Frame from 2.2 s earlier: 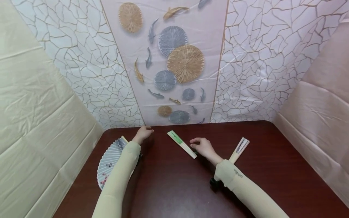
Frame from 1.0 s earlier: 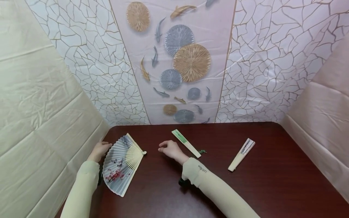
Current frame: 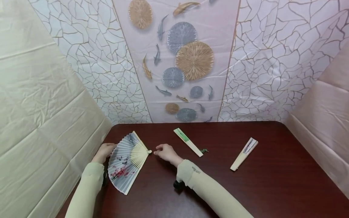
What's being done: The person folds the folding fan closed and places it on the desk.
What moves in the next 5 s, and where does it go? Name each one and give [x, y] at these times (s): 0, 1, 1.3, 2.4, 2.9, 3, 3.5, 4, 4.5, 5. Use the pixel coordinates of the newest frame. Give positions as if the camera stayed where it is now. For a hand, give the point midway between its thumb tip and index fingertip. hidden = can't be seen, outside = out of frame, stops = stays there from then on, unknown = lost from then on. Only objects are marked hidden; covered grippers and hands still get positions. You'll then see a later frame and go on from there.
white folding fan with red blossoms: [129, 160] [139, 161] [140, 161] [142, 153] [147, 140] [148, 135] [149, 122] [157, 107] [163, 101] [168, 97]
left hand: [119, 144] [134, 141] [135, 141] [134, 135] [132, 132] [132, 131] [134, 130] [133, 126] [135, 125] [138, 123]
right hand: [159, 150] [160, 150] [160, 150] [165, 145] [169, 135] [169, 133] [171, 123] [174, 116] [180, 113] [184, 112]

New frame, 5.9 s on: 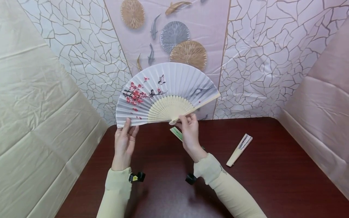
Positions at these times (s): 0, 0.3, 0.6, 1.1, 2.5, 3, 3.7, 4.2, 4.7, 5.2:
white folding fan with red blossoms: [167, 94] [170, 97] [175, 99] [181, 102] [180, 107] [179, 108] [178, 111] [178, 112] stops
left hand: [132, 117] [135, 118] [138, 118] [144, 120] [152, 122] [158, 125] [167, 127] stops
right hand: [184, 114] [187, 116] [190, 120] [194, 122] [193, 126] [193, 128] [191, 131] stops

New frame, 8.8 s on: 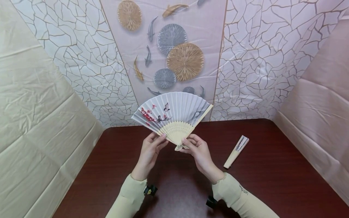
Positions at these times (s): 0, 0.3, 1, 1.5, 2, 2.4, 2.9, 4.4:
white folding fan with red blossoms: [173, 119] [173, 120] [173, 122] [172, 123] [172, 124] [171, 124] [171, 126] [170, 128]
left hand: [169, 131] [168, 132] [170, 133] [171, 134] [171, 134] [172, 135] [173, 135] [175, 138]

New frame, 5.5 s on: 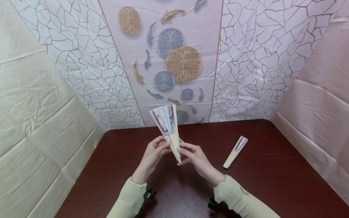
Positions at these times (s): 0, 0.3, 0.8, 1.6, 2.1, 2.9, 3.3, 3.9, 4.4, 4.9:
white folding fan with red blossoms: [170, 131] [169, 131] [170, 131] [169, 132] [169, 133] [162, 139] [159, 142] [150, 141] [142, 140] [138, 146]
left hand: [174, 139] [174, 139] [174, 139] [174, 140] [174, 140] [171, 140] [167, 138] [146, 128] [133, 127] [129, 132]
right hand: [179, 146] [180, 147] [179, 148] [178, 149] [178, 150] [175, 155] [174, 158] [166, 154] [157, 151] [154, 156]

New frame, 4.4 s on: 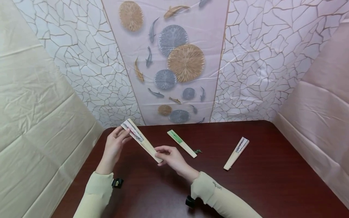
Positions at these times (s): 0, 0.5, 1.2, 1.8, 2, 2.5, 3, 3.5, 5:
white folding fan with red blossoms: [142, 140] [138, 145] [140, 153] [140, 155] [141, 156] [141, 157] stops
left hand: [133, 126] [129, 131] [128, 140] [129, 144] [129, 145] [128, 147] stops
right hand: [158, 152] [154, 157] [155, 163] [156, 163] stops

